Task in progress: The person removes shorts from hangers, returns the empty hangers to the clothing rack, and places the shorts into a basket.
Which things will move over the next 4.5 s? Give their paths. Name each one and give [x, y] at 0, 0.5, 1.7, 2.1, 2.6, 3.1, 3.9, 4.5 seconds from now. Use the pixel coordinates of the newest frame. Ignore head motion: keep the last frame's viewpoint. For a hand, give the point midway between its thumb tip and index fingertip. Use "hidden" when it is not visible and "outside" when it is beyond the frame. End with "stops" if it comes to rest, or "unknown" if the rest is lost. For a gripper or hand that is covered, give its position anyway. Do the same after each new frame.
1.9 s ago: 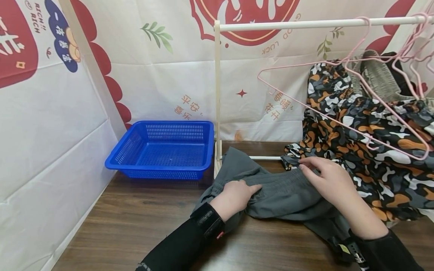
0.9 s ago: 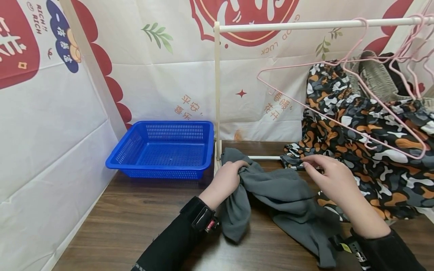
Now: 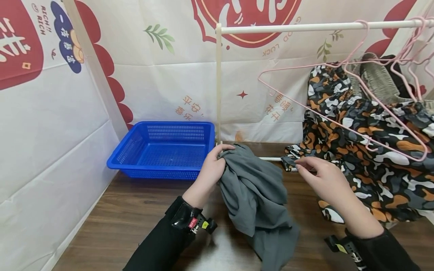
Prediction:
dark gray shorts: [256, 197] [239, 181] [204, 132] [186, 118] [173, 109] [165, 103] [164, 117] [164, 135]
left hand: [236, 153] [221, 138] [171, 94] [152, 81] [135, 72] [126, 68] [137, 90] [147, 113]
right hand: [302, 164] [285, 160] [271, 162] [270, 166] [267, 168] [267, 169] [266, 168] [257, 170]

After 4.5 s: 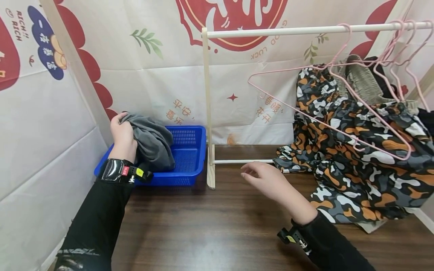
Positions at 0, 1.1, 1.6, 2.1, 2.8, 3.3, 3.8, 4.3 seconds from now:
dark gray shorts: [151, 142] [155, 153] [134, 155] stops
left hand: [134, 118] [141, 129] [140, 123] [152, 119] [177, 129] [186, 136] [190, 141] [195, 145]
right hand: [248, 173] [251, 169] [252, 167] [254, 162] [281, 147] [314, 135] [361, 125] [412, 112]

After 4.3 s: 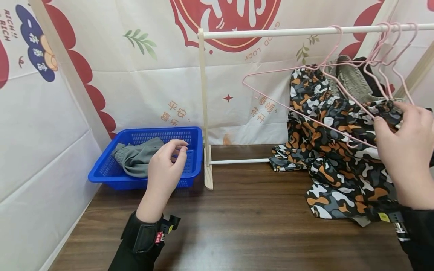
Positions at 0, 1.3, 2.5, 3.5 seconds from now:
camouflage shorts: [346, 146] [345, 141] [340, 139] [336, 159]
pink hanger: [366, 68] [365, 67] [368, 71] [348, 104]
left hand: [193, 146] [194, 146] [193, 146] [210, 151]
right hand: [401, 110] [391, 102] [410, 114] [394, 140]

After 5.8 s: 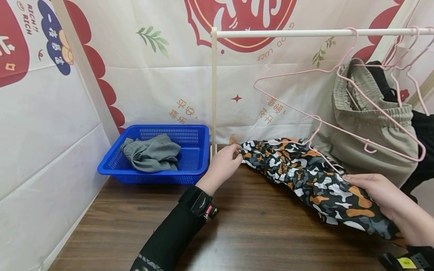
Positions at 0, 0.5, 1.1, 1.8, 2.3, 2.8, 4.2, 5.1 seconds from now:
camouflage shorts: [313, 181] [312, 179] [312, 179] [312, 179] [310, 180] [304, 176] [283, 171] [281, 175]
pink hanger: [309, 148] [305, 148] [298, 151] [300, 146] [300, 141] [298, 133] [286, 129] [286, 137]
left hand: [249, 151] [253, 146] [256, 148] [255, 150] [249, 147] [242, 140] [228, 135] [239, 147]
right hand: [349, 178] [350, 180] [348, 180] [351, 171] [350, 161] [346, 148] [303, 131] [294, 133]

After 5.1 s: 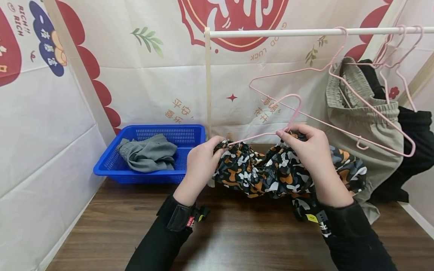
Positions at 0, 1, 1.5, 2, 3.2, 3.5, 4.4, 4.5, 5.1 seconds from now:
pink hanger: [279, 135] [279, 140] [286, 139] [294, 138] [298, 135] [293, 136] [279, 137] [277, 137] [262, 133]
left hand: [233, 146] [237, 155] [225, 155] [216, 151] [224, 144] [224, 146] [210, 139] [209, 139] [194, 133]
right hand: [287, 131] [285, 134] [294, 133] [304, 130] [307, 127] [303, 127] [297, 130] [297, 130] [302, 133]

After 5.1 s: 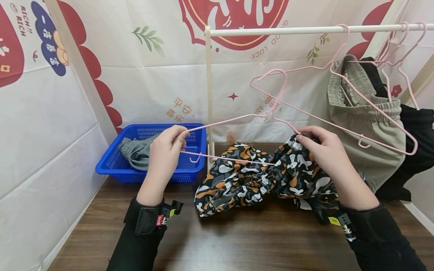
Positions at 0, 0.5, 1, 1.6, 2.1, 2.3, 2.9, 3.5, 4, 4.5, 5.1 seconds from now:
camouflage shorts: [273, 176] [272, 179] [275, 183] [277, 185] [277, 187] [277, 188] [277, 191] [270, 200] stops
pink hanger: [263, 132] [258, 132] [256, 131] [254, 131] [251, 131] [251, 131] [249, 130] [253, 116] [266, 118] [268, 122] [280, 128]
left hand: [195, 132] [189, 132] [185, 131] [182, 131] [178, 131] [175, 130] [172, 128] [175, 126] [184, 127] [189, 130] [200, 134]
right hand: [304, 132] [310, 139] [321, 143] [330, 149] [335, 153] [335, 154] [331, 155] [340, 131] [334, 129] [332, 134] [354, 137]

